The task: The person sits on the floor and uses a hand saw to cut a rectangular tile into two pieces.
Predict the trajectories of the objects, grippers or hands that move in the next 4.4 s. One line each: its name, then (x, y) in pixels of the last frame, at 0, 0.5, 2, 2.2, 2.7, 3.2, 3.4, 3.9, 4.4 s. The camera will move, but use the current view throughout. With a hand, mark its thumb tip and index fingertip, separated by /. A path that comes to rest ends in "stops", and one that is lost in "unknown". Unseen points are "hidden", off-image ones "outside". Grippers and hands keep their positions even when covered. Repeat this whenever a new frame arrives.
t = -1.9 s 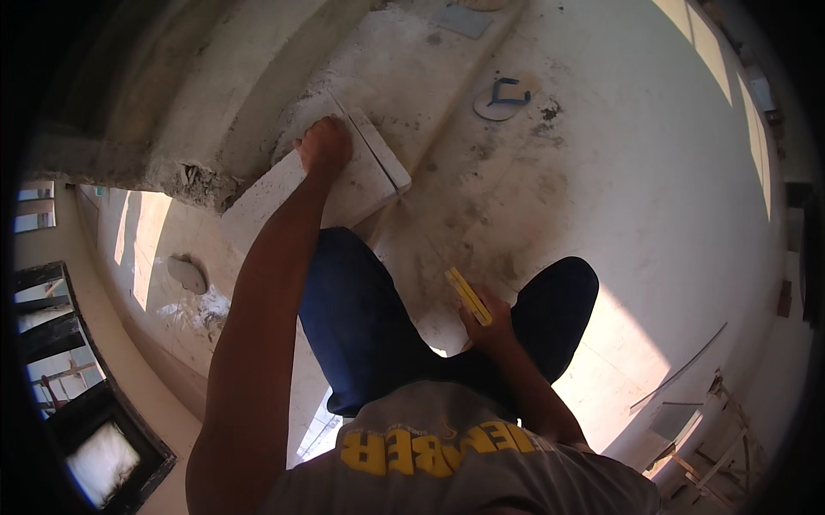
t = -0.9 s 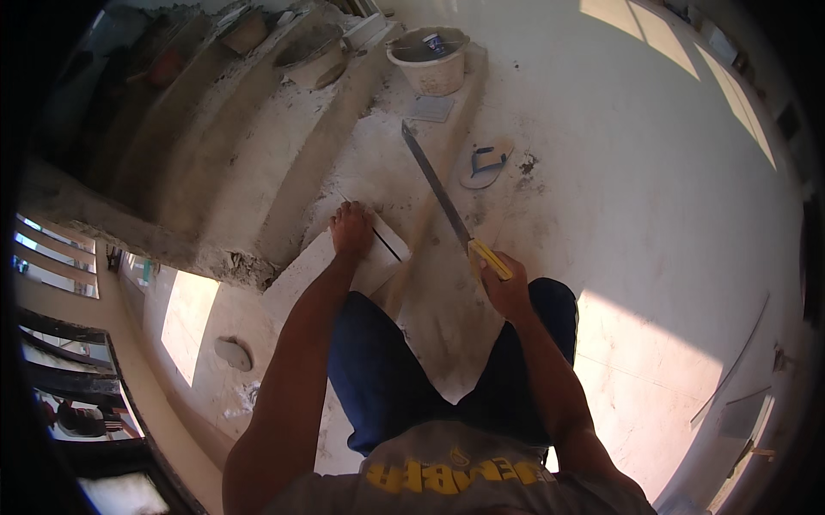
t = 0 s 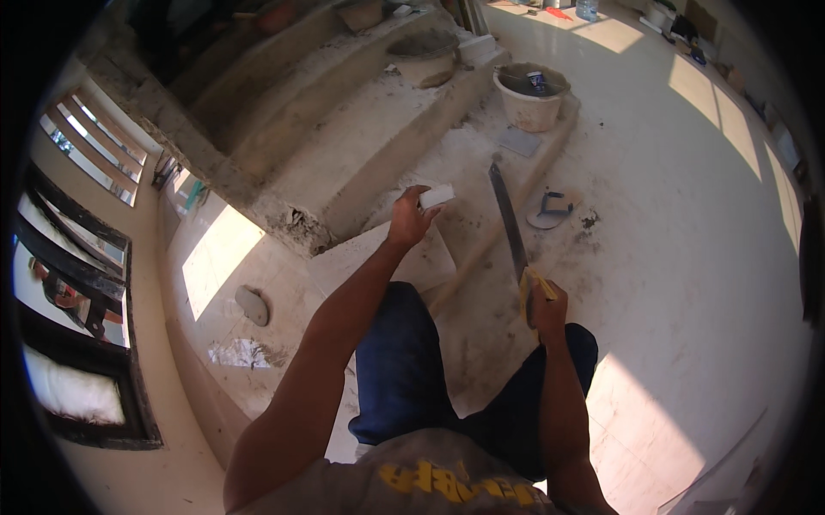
hand saw with yellow handle: (517, 247) (538, 242) (463, 292) (449, 300) (450, 291) (443, 267) (459, 313) stops
short white block slice: (436, 197) (474, 203) (485, 157) stops
left hand: (443, 210)/(429, 192) (451, 192)/(445, 196) (407, 213)/(395, 223) stops
right hand: (535, 280)/(530, 286) (552, 280)/(544, 288) (477, 333)/(483, 317) (459, 344)/(467, 327) (460, 336)/(469, 317) (448, 307)/(455, 296) (466, 352)/(473, 340) stops

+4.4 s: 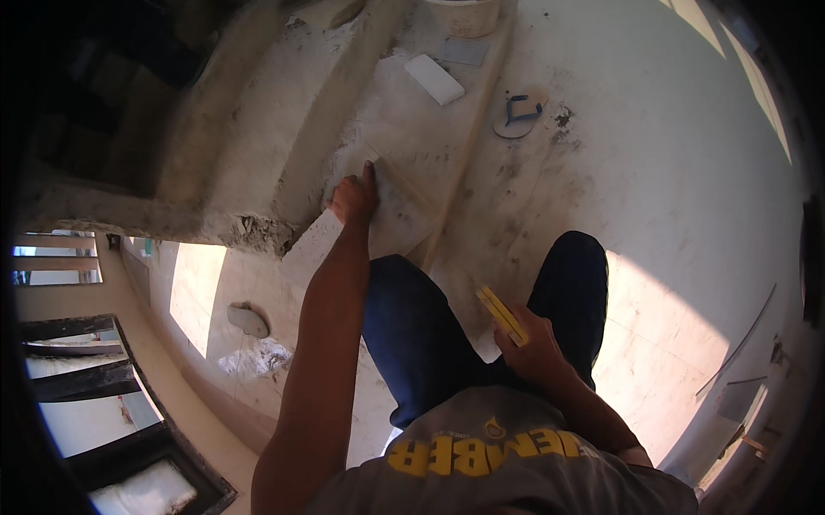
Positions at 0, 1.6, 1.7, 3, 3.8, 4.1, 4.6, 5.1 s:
hand saw with yellow handle: (465, 273) (478, 280) (467, 264) (438, 235) (461, 255) (460, 256) (448, 245) (448, 245)
right hand: (485, 319)/(490, 300) (499, 319)/(501, 299) (488, 302)/(492, 285) (469, 284)/(474, 271) (483, 296)/(487, 280) (485, 297)/(490, 285) (474, 284)/(480, 274) (471, 286)/(477, 280)

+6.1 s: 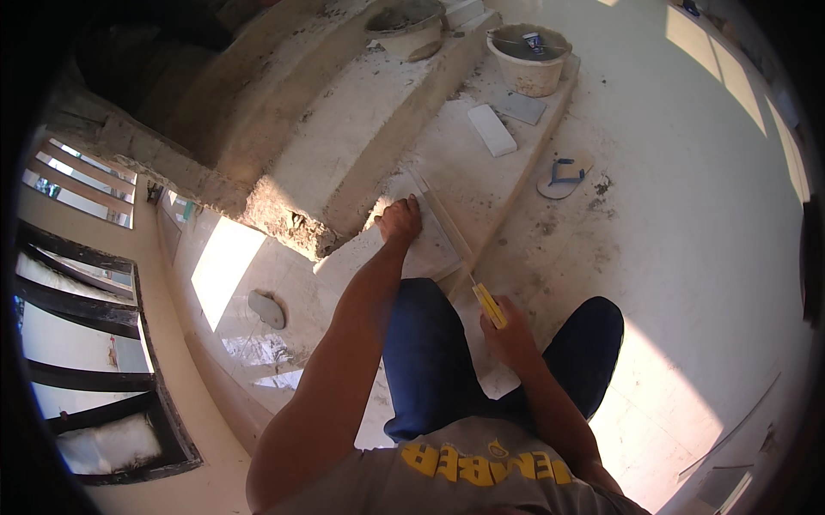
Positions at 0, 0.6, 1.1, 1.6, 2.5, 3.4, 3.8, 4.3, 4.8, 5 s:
hand saw with yellow handle: (468, 273) (489, 300) (480, 288) (473, 277) (469, 257) (487, 297) (497, 318) (496, 318) (496, 319) (476, 272)
right hand: (488, 312)/(497, 304) (505, 343)/(509, 334) (498, 329)/(503, 321) (491, 322)/(499, 318) (481, 287)/(491, 283) (495, 334)/(503, 325) (510, 367)/(516, 357) (506, 365)/(513, 353) (506, 364)/(513, 352) (486, 309)/(495, 300)

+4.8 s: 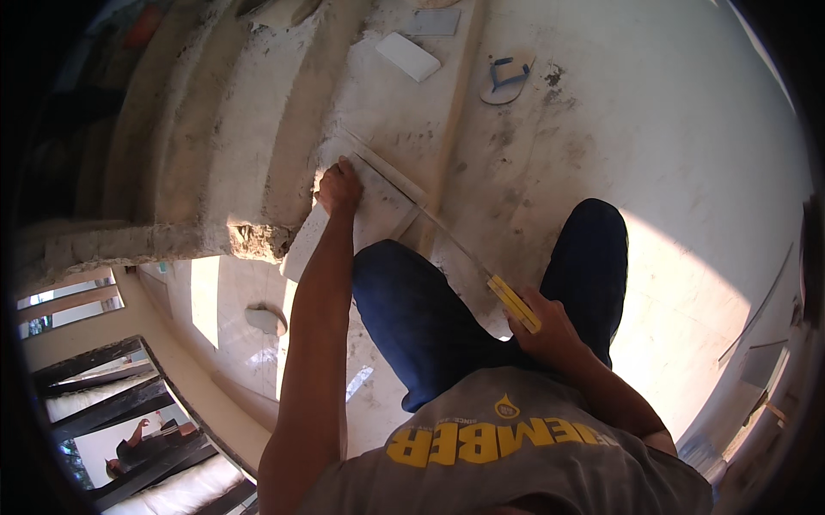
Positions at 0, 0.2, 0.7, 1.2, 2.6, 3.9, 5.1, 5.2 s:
hand saw with yellow handle: (472, 260) (434, 215) (439, 218) (444, 225) (465, 251) (442, 223) (425, 205) (433, 214)
right hand: (498, 307)/(504, 290) (458, 253)/(466, 238) (465, 258)/(474, 248) (469, 262)/(476, 250) (491, 293)/(496, 278) (472, 264)/(479, 251) (447, 237)/(455, 226) (459, 251)/(467, 239)

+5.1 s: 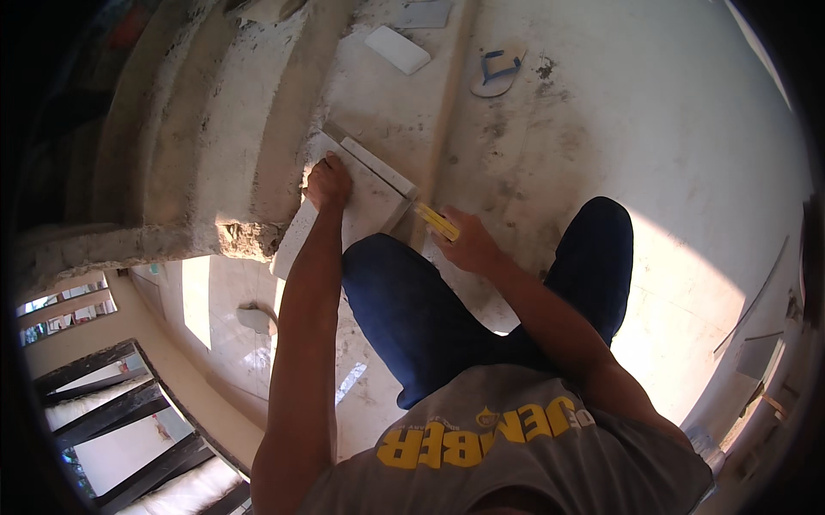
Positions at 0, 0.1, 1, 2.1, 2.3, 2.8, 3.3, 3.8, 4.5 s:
hand saw with yellow handle: (411, 201) (420, 209) (415, 201) (399, 189) (396, 188) (403, 142) (421, 148) (425, 239) (426, 247)
long white block slice: (379, 166) (379, 166) (379, 166) (379, 166) (379, 166) (374, 127) (393, 86) stops
right hand: (434, 232)/(442, 221) (448, 246)/(455, 233) (448, 236)/(455, 224) (418, 215)/(426, 202) (418, 218)/(428, 204) (447, 167)/(456, 158) (460, 193)/(466, 181) (454, 281)/(458, 258) (448, 289)/(456, 269)

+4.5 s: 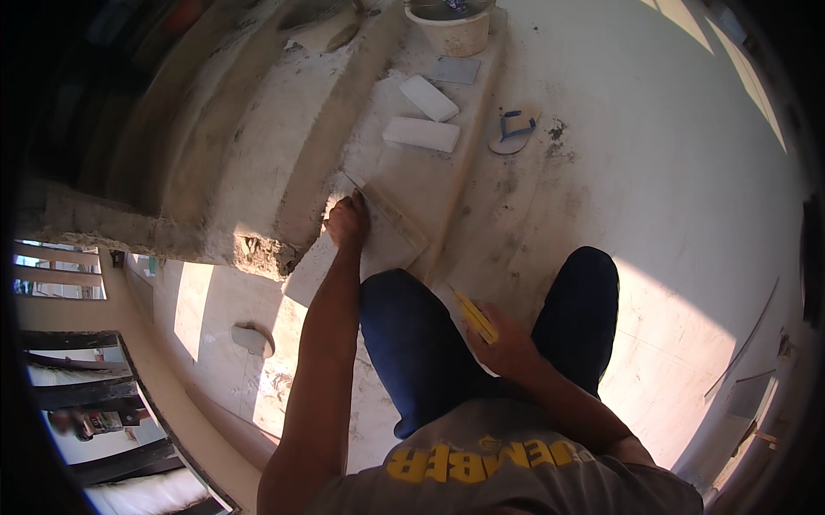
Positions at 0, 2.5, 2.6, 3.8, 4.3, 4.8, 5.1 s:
hand saw with yellow handle: (445, 282) (428, 254) (418, 240) (458, 291) (465, 296) (462, 292) (424, 258)
right hand: (462, 322)/(469, 305) (449, 289)/(457, 278) (437, 272)/(448, 263) (491, 330)/(490, 311) (500, 341)/(501, 329) (495, 333)/(494, 318) (448, 288)/(455, 284)

